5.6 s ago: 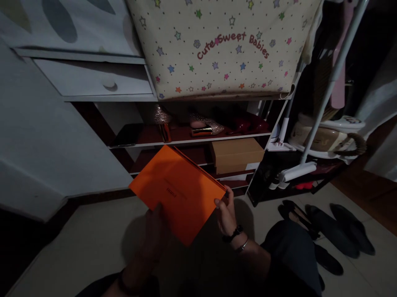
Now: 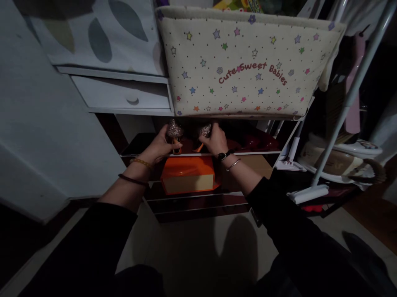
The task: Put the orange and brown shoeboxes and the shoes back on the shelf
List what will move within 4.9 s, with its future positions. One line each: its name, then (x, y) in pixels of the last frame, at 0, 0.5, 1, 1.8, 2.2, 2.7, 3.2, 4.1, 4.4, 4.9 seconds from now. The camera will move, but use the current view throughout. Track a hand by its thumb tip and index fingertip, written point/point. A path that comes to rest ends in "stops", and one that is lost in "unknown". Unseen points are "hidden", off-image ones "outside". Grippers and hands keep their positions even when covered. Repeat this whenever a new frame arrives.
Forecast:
dark red shoe: (249, 141) (249, 141) (249, 141) (249, 141) (249, 141) (244, 130) (229, 131) (224, 134) stops
dark red shoe: (268, 143) (268, 143) (268, 143) (268, 143) (268, 143) (267, 135) (248, 132) (240, 135) stops
left hand: (185, 146)/(176, 125) (187, 146)/(176, 124) (187, 146)/(177, 124) (183, 150)/(167, 129) (239, 151)/(239, 140) (252, 149)/(255, 139) (229, 137)/(226, 122) (225, 146)/(215, 127) stops
right hand: (200, 136)/(206, 126) (191, 144)/(202, 130) (193, 148)/(200, 129) (203, 149)/(212, 129) (269, 140)/(275, 135) (261, 141)/(267, 133) (241, 137)/(249, 124) (233, 148)/(241, 129) stops

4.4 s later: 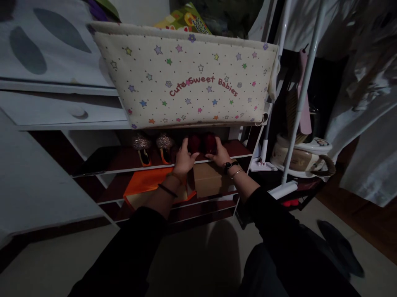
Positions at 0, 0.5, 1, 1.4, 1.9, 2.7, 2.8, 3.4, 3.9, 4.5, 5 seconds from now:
left hand: (197, 154)/(187, 137) (199, 154)/(188, 137) (199, 158)/(187, 139) (190, 184)/(186, 172) (198, 192)/(197, 184) (169, 238)/(141, 177) (168, 239)/(143, 180) (165, 244)/(142, 181) (192, 219)/(181, 226) (195, 254)/(189, 257) (196, 228)/(190, 229)
right hand: (205, 156)/(212, 137) (207, 156)/(213, 136) (207, 156)/(221, 137) (216, 167)/(224, 154) (198, 189)/(200, 184) (209, 224)/(221, 162) (209, 224)/(221, 162) (210, 224)/(221, 162) (193, 213)/(204, 219) (208, 264)/(204, 262) (205, 254)/(198, 248)

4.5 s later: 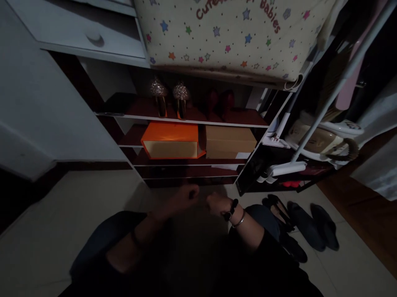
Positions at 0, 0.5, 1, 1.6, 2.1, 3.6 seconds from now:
brown cardboard shoebox: (230, 142) (230, 142) (230, 142) (227, 134) (234, 140) (256, 168)
left hand: (198, 198)/(192, 199) (201, 179)/(195, 179) (203, 158)/(194, 162) (198, 161)/(197, 161) (212, 159)/(211, 158) (183, 158)/(191, 155)
right hand: (207, 208)/(204, 207) (206, 200)/(201, 195) (202, 170)/(198, 173) (213, 149)/(214, 135) (223, 160)/(221, 142) (257, 208)/(291, 198)

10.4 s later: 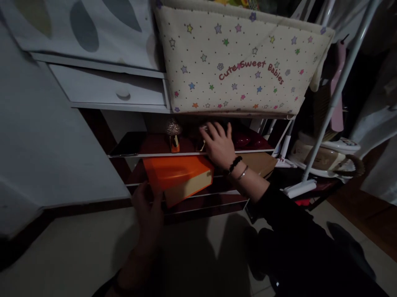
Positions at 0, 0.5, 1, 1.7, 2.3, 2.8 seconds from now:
orange shoebox: (179, 177) (175, 178) (168, 179) (178, 176) stops
glittery high-heeled shoe: (174, 133) (174, 133) (166, 126) (168, 137) stops
glittery high-heeled shoe: (204, 134) (219, 139) (219, 139) (211, 139) (206, 141) (206, 141)
dark red shoe: (259, 142) (259, 142) (259, 142) (259, 142) (253, 135) (258, 140)
left hand: (159, 188)/(147, 181) (159, 189)/(146, 180) (158, 189)/(146, 181) (164, 190)/(152, 181) (168, 189)/(158, 178) (169, 189)/(159, 178)
right hand: (208, 143)/(199, 129) (182, 142)/(185, 124) (167, 136)/(165, 119) (212, 141)/(219, 127) (239, 142)/(244, 129) (232, 148)/(234, 137)

